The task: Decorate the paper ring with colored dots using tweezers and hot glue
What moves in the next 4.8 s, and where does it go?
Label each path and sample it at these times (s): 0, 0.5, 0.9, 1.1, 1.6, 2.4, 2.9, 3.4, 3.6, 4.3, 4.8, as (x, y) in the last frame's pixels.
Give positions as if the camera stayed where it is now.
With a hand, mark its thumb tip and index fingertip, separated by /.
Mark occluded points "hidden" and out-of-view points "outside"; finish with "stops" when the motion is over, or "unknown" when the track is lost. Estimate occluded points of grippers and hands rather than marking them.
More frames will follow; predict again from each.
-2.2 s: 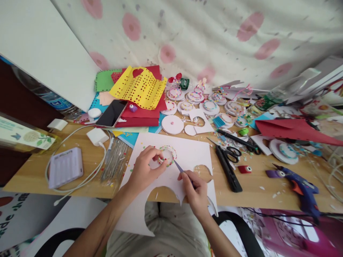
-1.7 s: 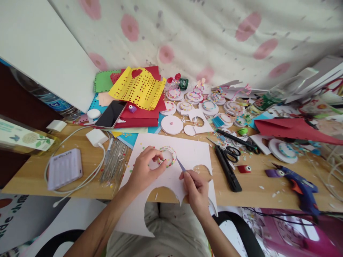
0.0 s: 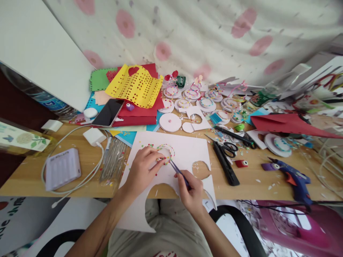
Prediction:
purple tweezers: (179, 172) (180, 171) (179, 172) (179, 172) (183, 171) (172, 179) (161, 171) (151, 177) (154, 176) (143, 183) (146, 182)
left hand: (164, 158)/(165, 159) (165, 159)/(166, 159) (164, 159)/(166, 159) (164, 159)/(166, 159) (165, 156)/(166, 156) (121, 163)/(123, 169) (116, 176)/(115, 189) (128, 177)/(132, 168) (128, 171)/(131, 171) (114, 171)/(116, 179) (123, 179)/(129, 174)
right hand: (178, 176)/(174, 180) (179, 175)/(174, 179) (179, 174)/(175, 180) (179, 174)/(175, 180) (185, 175)/(179, 182) (172, 181)/(170, 189) (157, 174)/(160, 179) (150, 174)/(156, 189) (153, 173)/(158, 187) (144, 185)/(150, 195) (146, 185)/(155, 196)

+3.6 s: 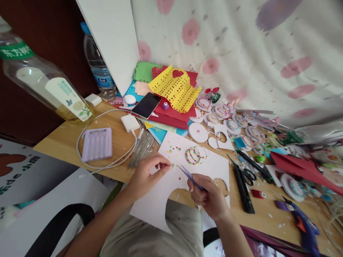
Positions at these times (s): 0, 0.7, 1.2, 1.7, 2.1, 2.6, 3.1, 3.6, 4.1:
purple tweezers: (191, 178) (170, 181) (178, 182) (187, 177) (198, 176) (200, 179) (198, 179) (195, 180) (194, 182)
green paper dot: hidden (159, 171) (165, 169) (176, 166) hidden hidden hidden hidden hidden
left hand: (169, 165)/(171, 167) (153, 161)/(151, 169) (158, 172)/(163, 168) (164, 164)/(165, 165) (175, 161)/(175, 163) (183, 162)/(179, 163) (182, 160)/(176, 160) stops
right hand: (193, 176)/(192, 190) (172, 183)/(175, 195) (179, 184)/(186, 198) (187, 181)/(190, 193) (201, 179)/(198, 192) (204, 183)/(199, 196) (203, 181)/(198, 196) (201, 182)/(196, 196) (199, 183)/(195, 197)

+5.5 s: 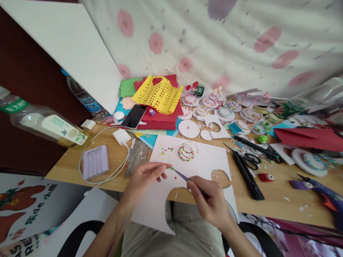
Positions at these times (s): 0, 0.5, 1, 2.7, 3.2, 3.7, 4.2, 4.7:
purple tweezers: (186, 179) (193, 178) (201, 176) (176, 197) (179, 191) (193, 192) (199, 197) (202, 197)
blue hot glue gun: (327, 196) (327, 196) (327, 196) hidden hidden (339, 186) (259, 185) (258, 188)
green paper dot: (171, 168) (179, 166) (188, 163) (175, 168) (179, 165) (197, 179) (204, 184) (207, 183)

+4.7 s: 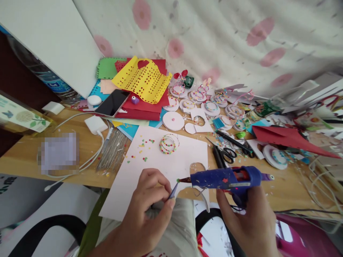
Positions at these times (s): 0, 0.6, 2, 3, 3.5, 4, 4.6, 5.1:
purple tweezers: (172, 194) (173, 192) (170, 190) (156, 204) (159, 208) (164, 209) (185, 201) (212, 129)
blue hot glue gun: (230, 180) (231, 180) (232, 179) (305, 182) (300, 187) (289, 185) (284, 190) (284, 190)
green paper dot: (178, 180) (179, 179) (176, 177) (168, 169) (169, 170) (172, 171) (179, 164) hidden
left hand: (169, 196)/(168, 212) (169, 194)/(169, 210) (167, 192)/(165, 208) (165, 184)/(166, 204) (168, 184)/(171, 204) (172, 185)/(174, 203) (187, 176)/(183, 183) (168, 149)/(170, 145)
right hand: (219, 186)/(228, 181) (222, 185)/(229, 180) (214, 185)/(228, 179) (287, 187)/(293, 200) (289, 188)/(291, 207) (296, 182)/(304, 191) (188, 193)/(178, 193) (203, 134)/(202, 134)

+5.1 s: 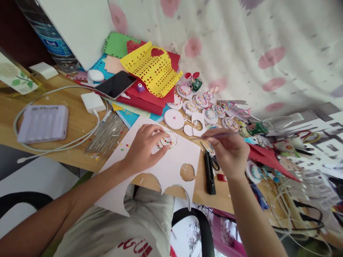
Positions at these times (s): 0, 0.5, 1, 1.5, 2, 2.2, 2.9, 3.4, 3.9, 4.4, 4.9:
purple tweezers: (217, 135) (182, 130) (176, 132) (174, 133) (178, 131) (186, 129) (216, 143) (168, 171) (160, 166) (237, 165) (245, 181)
paper ring with colored dots: (168, 140) (168, 145) (167, 145) (165, 145) (163, 146) (164, 146) (165, 143) (152, 148) (152, 148) (168, 146) (175, 141)
left hand: (168, 146)/(171, 142) (168, 149)/(168, 152) (168, 152)/(168, 151) (167, 151)/(165, 152) (166, 151)/(164, 153) (166, 151)/(163, 152) (169, 153)/(169, 147) unknown
right hand: (207, 138)/(206, 138) (175, 135)/(182, 137) (169, 137)/(179, 139) (167, 138)/(178, 140) (172, 137)/(181, 139) (180, 134)/(186, 136) (209, 146)/(210, 142) (162, 170)/(163, 171) (154, 165)/(156, 166) (240, 167)/(244, 168) (213, 169)/(221, 172)

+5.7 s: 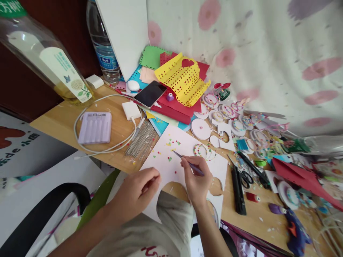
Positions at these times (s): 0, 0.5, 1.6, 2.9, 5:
purple tweezers: (188, 163) (204, 179) (200, 164) (208, 178) (205, 190)
yellow paper dot: (172, 150) (179, 159) (174, 157) (183, 169) (211, 180)
left hand: (160, 178)/(157, 187) (180, 161)/(179, 163) (167, 151)/(168, 156) (180, 167)/(183, 170) (205, 192)/(198, 208)
right hand: (184, 160)/(184, 162) (197, 176)/(201, 180) (200, 160)/(198, 164) (206, 175)/(209, 180) unknown

